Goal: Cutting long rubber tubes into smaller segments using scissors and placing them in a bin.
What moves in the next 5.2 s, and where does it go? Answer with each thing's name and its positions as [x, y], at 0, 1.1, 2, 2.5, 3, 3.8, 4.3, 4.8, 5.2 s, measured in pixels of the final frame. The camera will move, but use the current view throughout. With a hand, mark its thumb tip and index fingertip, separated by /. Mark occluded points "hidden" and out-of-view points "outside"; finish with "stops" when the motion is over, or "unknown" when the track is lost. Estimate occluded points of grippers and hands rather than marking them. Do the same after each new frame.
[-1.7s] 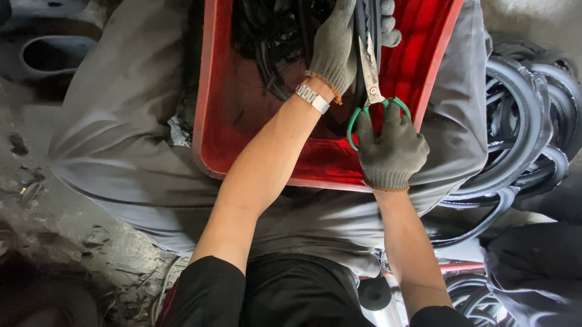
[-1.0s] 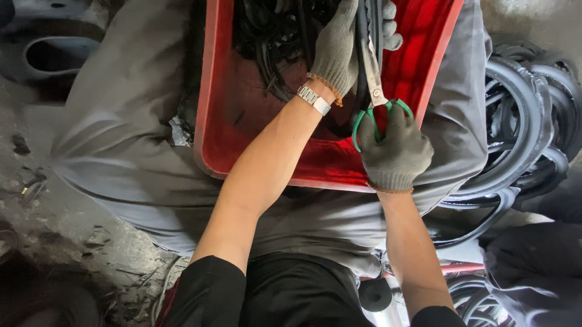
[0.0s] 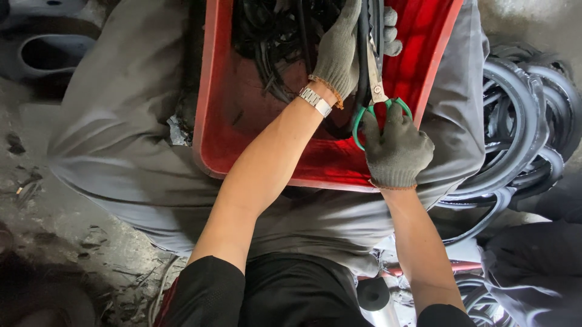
green-handled scissors: [377, 92] [379, 108] [372, 95] [374, 96] [374, 96] [372, 94] [374, 88] [377, 89] [378, 92]
left hand: outside/[382, 5] outside outside outside outside/[381, 4] outside outside outside/[383, 0] outside
right hand: [363, 112]/[389, 111] [364, 125]/[391, 114] [355, 115]/[385, 110] [356, 114]/[382, 113] [359, 115]/[384, 115] [357, 113]/[388, 105] [357, 109]/[386, 107] [362, 111]/[387, 111] [364, 113]/[389, 108]

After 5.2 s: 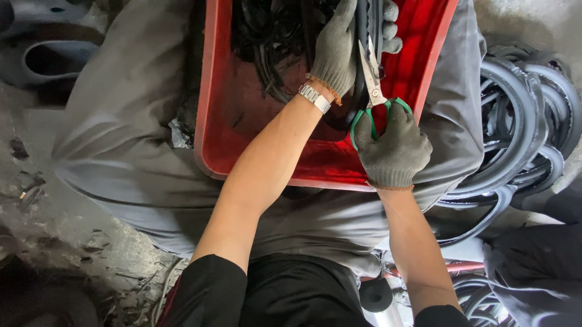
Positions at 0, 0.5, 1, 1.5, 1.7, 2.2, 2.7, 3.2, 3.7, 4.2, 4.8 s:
green-handled scissors: [376, 94] [372, 86] [374, 86] [376, 89] [373, 96] [380, 96] [378, 90] [377, 86] [379, 81] [375, 80] [368, 99]
left hand: outside outside [353, 2]/[382, 3] outside/[379, 7] outside/[373, 5] [360, 3]/[386, 11] [361, 5]/[389, 11] [360, 9]/[389, 11] [360, 11]/[389, 17] [346, 5]/[377, 13] outside
right hand: [362, 115]/[387, 110] [357, 109]/[388, 100] [357, 107]/[383, 107] [365, 111]/[388, 114] [363, 117]/[385, 120] [366, 115]/[390, 118] [364, 109]/[388, 112] [364, 108]/[387, 108] [365, 103]/[388, 108] [364, 103]/[383, 108] [351, 117]/[375, 117]

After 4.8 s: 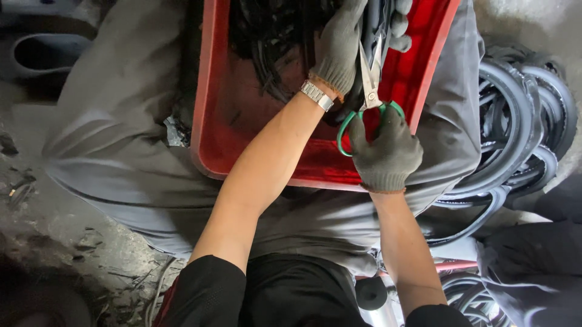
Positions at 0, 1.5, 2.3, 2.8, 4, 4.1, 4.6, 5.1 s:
left hand: outside outside [360, 4]/[384, 7] [360, 3]/[386, 7] outside outside [357, 10]/[374, 18] [365, 6]/[385, 9]

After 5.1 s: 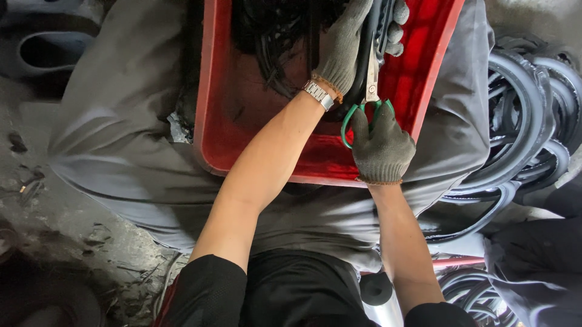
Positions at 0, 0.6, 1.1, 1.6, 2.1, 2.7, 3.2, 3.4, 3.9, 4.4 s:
green-handled scissors: [372, 91] [371, 102] [367, 110] [366, 100] [367, 91] [367, 87] [369, 85] [370, 84] [373, 79] [376, 73]
left hand: [365, 1]/[385, 5] outside outside outside outside outside/[384, 5] outside/[384, 4] outside/[385, 7] outside/[388, 5] [363, 3]/[387, 8]
right hand: [356, 110]/[375, 106] [359, 117]/[375, 116] [353, 129]/[373, 125] [349, 119]/[374, 119] [351, 110]/[375, 109] [353, 107]/[377, 103] [355, 105]/[376, 102] [355, 104]/[378, 99] [359, 100]/[380, 99] [362, 97]/[381, 97]

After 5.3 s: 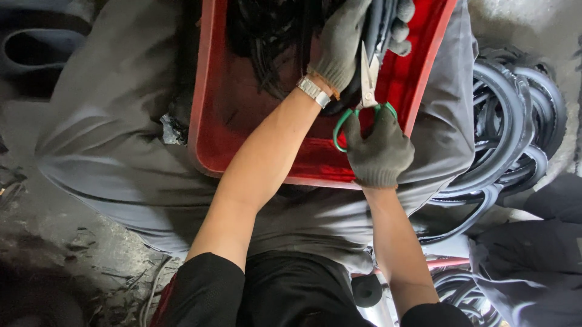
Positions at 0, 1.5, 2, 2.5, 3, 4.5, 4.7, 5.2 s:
green-handled scissors: [368, 96] [367, 84] [368, 94] [366, 90] [366, 89] [371, 80] [372, 81] [365, 104]
black rubber ring: [375, 40] [366, 41] [367, 41] [370, 45] [367, 45] [367, 46] [367, 46] [359, 47]
left hand: outside/[387, 2] outside/[382, 23] outside/[383, 4] [361, 6]/[385, 18] [361, 5]/[386, 10] [366, 6]/[385, 22] [366, 10]/[384, 22] [347, 0]/outside
right hand: [349, 114]/[373, 117] [353, 103]/[373, 99] [350, 110]/[372, 114] [347, 109]/[371, 114] [351, 108]/[369, 105] [355, 99]/[377, 99] [358, 100]/[377, 100] [357, 120]/[376, 118]

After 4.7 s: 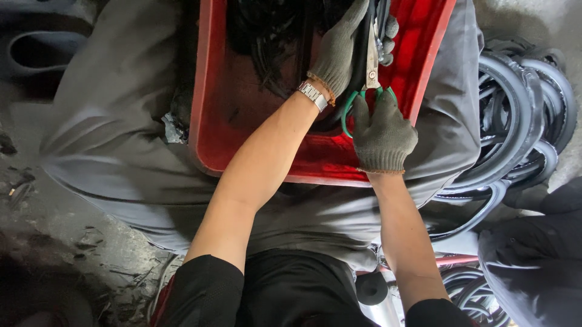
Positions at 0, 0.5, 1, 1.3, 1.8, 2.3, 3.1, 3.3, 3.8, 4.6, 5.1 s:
green-handled scissors: [372, 76] [366, 101] [371, 96] [367, 93] [365, 91] [364, 93] [365, 91] [367, 91] [368, 90] [367, 93] [367, 88]
left hand: [365, 3]/[385, 15] outside [358, 8]/[367, 12] [356, 14]/[367, 9] [353, 22]/[363, 12] [353, 28]/[360, 23] [357, 27]/[366, 19] [367, 4]/[387, 4] [370, 4]/[390, 4] [367, 21]/[373, 5] [364, 6]/[384, 1]
right hand: [358, 97]/[378, 96] [358, 117]/[376, 115] [356, 112]/[376, 114] [352, 109]/[371, 109] [350, 108]/[368, 107] [349, 110]/[370, 110] [349, 108]/[370, 106] [351, 109]/[369, 108] [351, 109]/[369, 110] [352, 110]/[372, 113] [352, 105]/[372, 106]

